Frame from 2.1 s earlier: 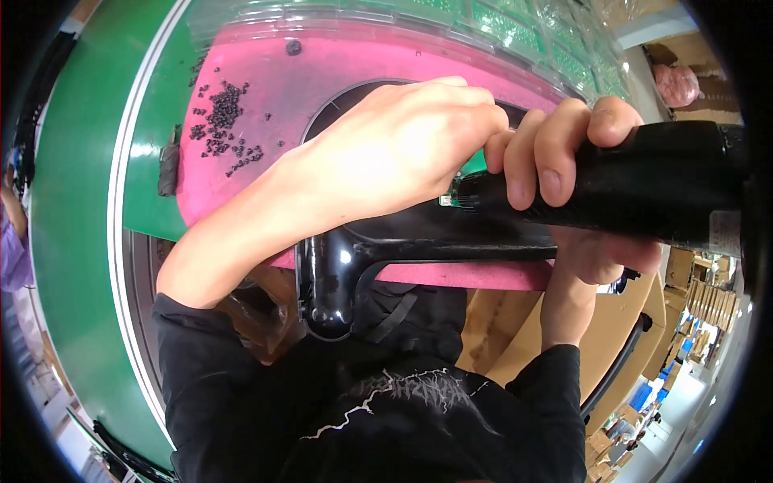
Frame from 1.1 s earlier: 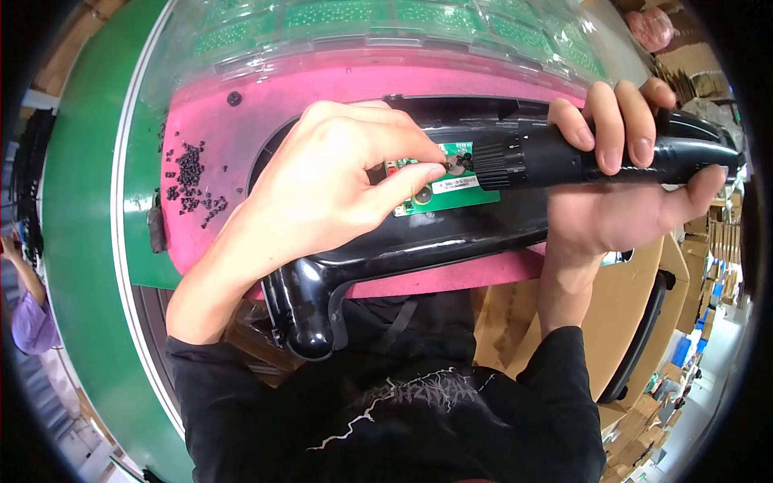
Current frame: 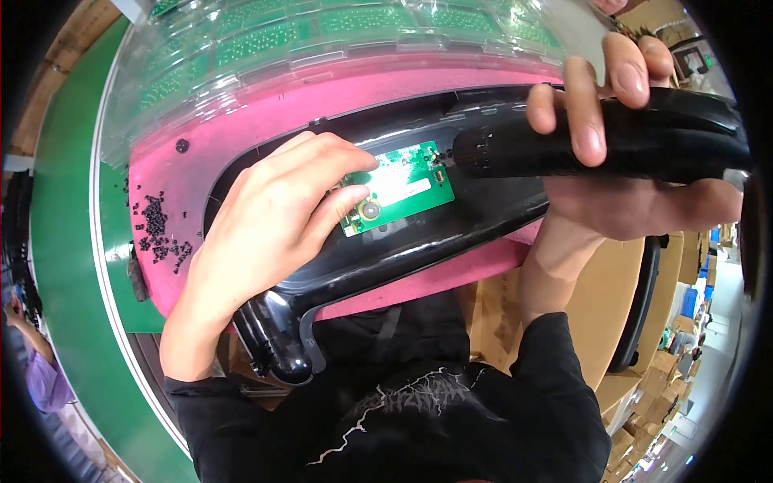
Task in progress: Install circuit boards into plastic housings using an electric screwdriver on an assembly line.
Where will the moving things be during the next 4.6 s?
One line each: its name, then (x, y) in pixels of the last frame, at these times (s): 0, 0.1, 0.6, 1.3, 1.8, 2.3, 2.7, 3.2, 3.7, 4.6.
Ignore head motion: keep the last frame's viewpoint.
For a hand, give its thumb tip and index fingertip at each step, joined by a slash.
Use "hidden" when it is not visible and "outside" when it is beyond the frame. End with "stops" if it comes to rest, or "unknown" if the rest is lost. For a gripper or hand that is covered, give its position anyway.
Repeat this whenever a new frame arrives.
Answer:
black electric screwdriver: (586, 136) (583, 147) (581, 157) (553, 181) (549, 202) (581, 163) (586, 140) (521, 69) (482, 54) (482, 54)
glossy black plastic housing: (417, 211) (417, 211) (417, 211) (417, 211) (417, 211) (417, 211) (417, 211) (426, 188) (419, 131) hidden
green circuit board: (396, 188) (396, 188) (396, 188) (396, 188) (396, 188) (396, 188) (396, 188) (396, 188) (360, 182) hidden
left hand: (353, 193)/(362, 162) (355, 193)/(362, 165) (350, 193)/(359, 169) (378, 219)/(371, 188) (370, 243)/(373, 209) (351, 212)/(371, 172) (356, 200)/(369, 174) (305, 156)/(292, 123) (232, 151)/(224, 142) (46, 300)/(46, 292)
right hand: (743, 255)/(675, 65) (744, 252)/(680, 71) (737, 247)/(669, 95) (720, 211)/(678, 143) (719, 252)/(692, 192) (715, 270)/(654, 135) (725, 248)/(596, 80) (587, 13)/(564, 17) (658, 179)/(675, 173) (557, 268)/(558, 269)

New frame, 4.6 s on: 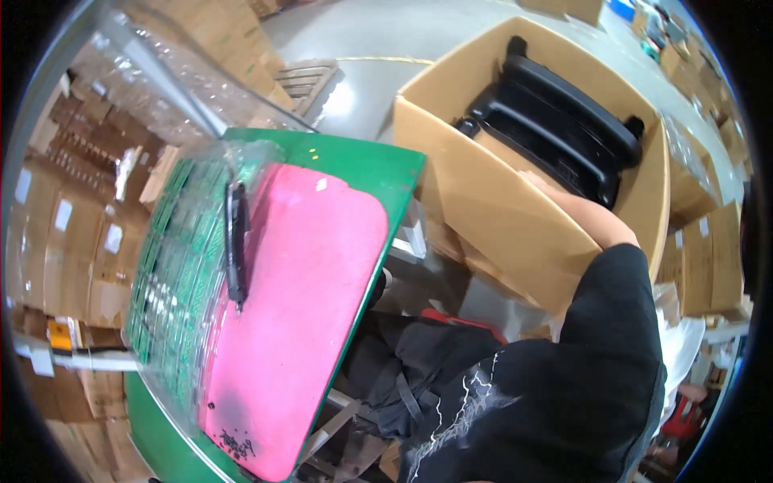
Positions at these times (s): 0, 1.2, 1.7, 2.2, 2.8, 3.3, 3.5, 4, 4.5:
glossy black plastic housing: (537, 145) (319, 321) (322, 322) (301, 351) stops
green circuit board: hidden hidden (175, 223) (221, 305) (305, 345) (306, 346) (305, 347) (300, 352) (296, 351)
left hand: outside (256, 381)/(236, 367) (256, 379)/(245, 364) (213, 380)/(174, 369) (274, 404)/(235, 376) (282, 402)/(248, 378) (281, 404)/(247, 380) (275, 408)/(240, 382) (269, 406)/(236, 380)
right hand: (504, 181)/(509, 178) (323, 324)/(326, 326) (168, 255)/(159, 250) (177, 326)/(177, 326) (272, 353)/(254, 336) (293, 349)/(261, 334) (290, 347)/(258, 335) (284, 346)/(251, 337) (278, 345)/(247, 336)

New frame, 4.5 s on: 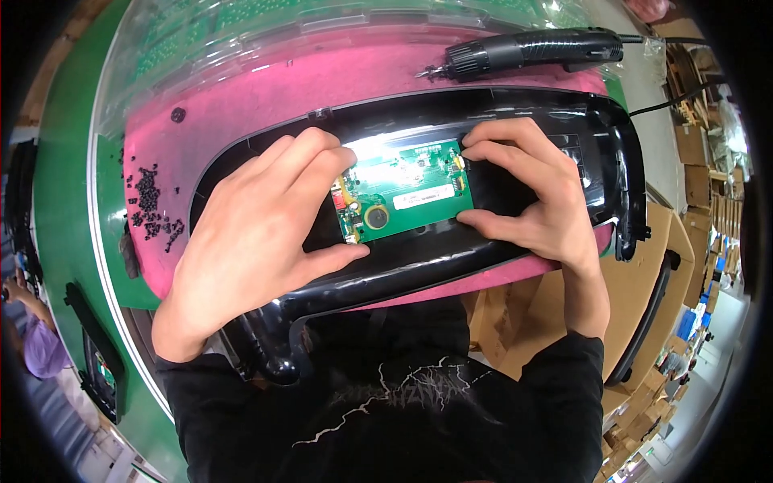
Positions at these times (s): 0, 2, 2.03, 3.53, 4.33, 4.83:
black electric screwdriver: (531, 51) (551, 24) (547, 25) (592, 108) (586, 103) (589, 90)
green circuit board: (402, 190) (442, 169) stops
left hand: (340, 253)/(348, 164) (224, 195)/(220, 182) (222, 196)/(221, 184) (405, 141)/(403, 109) (412, 133)/(420, 104) (415, 105)/(424, 80)
right hand: (476, 212)/(477, 156) outside outside (715, 117)/(683, 73) (713, 118)/(678, 65) (703, 109)/(671, 62)

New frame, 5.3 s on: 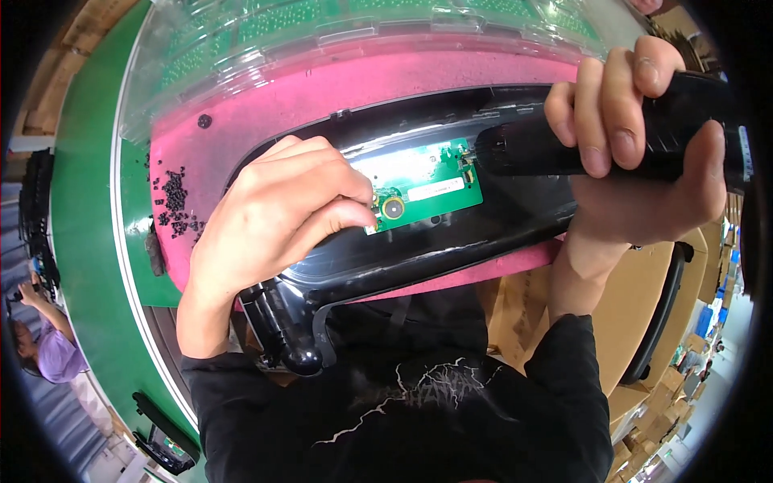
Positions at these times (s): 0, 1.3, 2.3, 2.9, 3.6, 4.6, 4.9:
black electric screwdriver: (604, 135) (476, 135) (434, 108) (265, 191) (132, 265) (364, 210) (320, 252)
left hand: (367, 217)/(359, 198) (322, 196)/(310, 178) (263, 110)/(262, 117) (244, 164)/(239, 154) (219, 200)/(217, 191) (290, 199)/(289, 192) (296, 203)/(303, 188)
right hand: (716, 172)/(651, 83) (722, 122)/(621, 27) (648, 102)/outside (283, 328)/(254, 65) (158, 272)/(108, 191) (550, 415)/(696, 143) (426, 449)/(545, 113)

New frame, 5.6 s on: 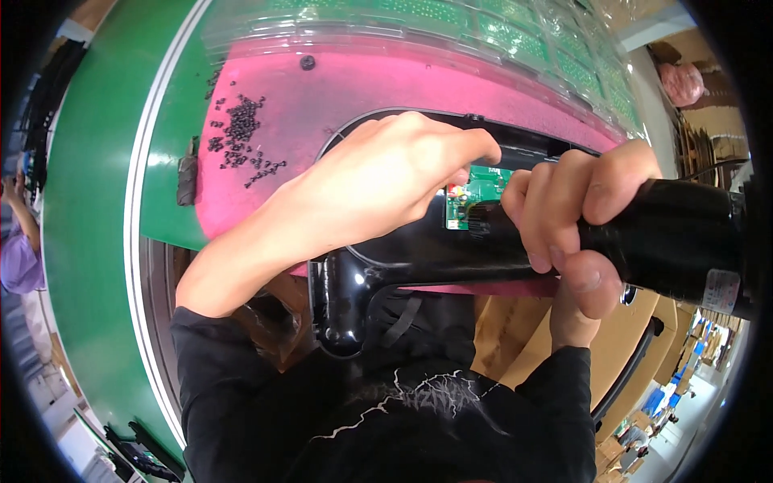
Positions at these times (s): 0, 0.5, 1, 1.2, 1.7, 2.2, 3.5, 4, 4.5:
black electric screwdriver: (610, 229) (610, 253) (638, 231) (647, 239) (673, 243) (675, 239) hidden (638, 149) (638, 149)
glossy black plastic housing: (483, 217) (483, 217) (483, 217) (483, 217) (483, 217) (483, 217) (534, 154) (73, 192) (78, 186)
green circuit board: (483, 197) (483, 197) (483, 197) (483, 197) (483, 197) (483, 197) (401, 191) (155, 198) (71, 211)
left hand: (458, 176)/(485, 151) (451, 200)/(472, 172) (529, 208)/(550, 176) (534, 220)/(563, 174) (519, 204)/(547, 183) (509, 205)/(534, 185) (325, 247)/(298, 171) (45, 319)/(17, 258) (44, 223)/(41, 218)
right hand: (559, 292)/(604, 189) (576, 358)/(621, 233) (707, 291)/(725, 224) (724, 294)/(729, 235) unknown

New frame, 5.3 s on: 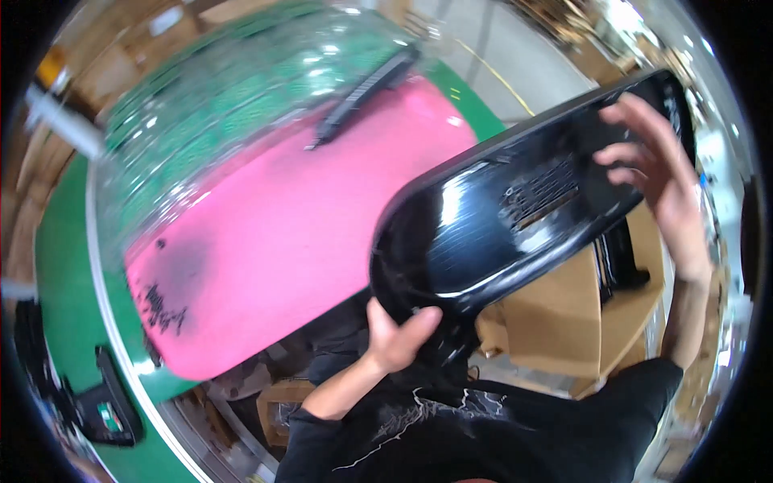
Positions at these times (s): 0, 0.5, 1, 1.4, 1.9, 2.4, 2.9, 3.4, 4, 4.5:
glossy black plastic housing: (531, 199) (339, 225) (323, 232) (333, 227) (293, 230) stops
green circuit board: hidden hidden (305, 15) (283, 18) (201, 135) (199, 196) (222, 199) (221, 235) (231, 236) (217, 237)
left hand: (435, 311)/(428, 267) (212, 292)/(183, 265) (239, 214)/(226, 195) (254, 221)/(244, 208) (199, 185)/(164, 143) (196, 220)/(190, 165) (217, 250)/(184, 176) (204, 276)/(195, 206) (212, 278)/(205, 223) (204, 279)/(192, 229)
right hand: (662, 238)/(636, 130) (406, 205)/(377, 176) (295, 27)/(294, 20) (299, 27)/(285, 13) (263, 116)/(211, 103) (243, 148)/(216, 143) (250, 143)/(236, 128) (269, 221)/(271, 179) (284, 235)/(262, 195) (269, 231)/(242, 196)

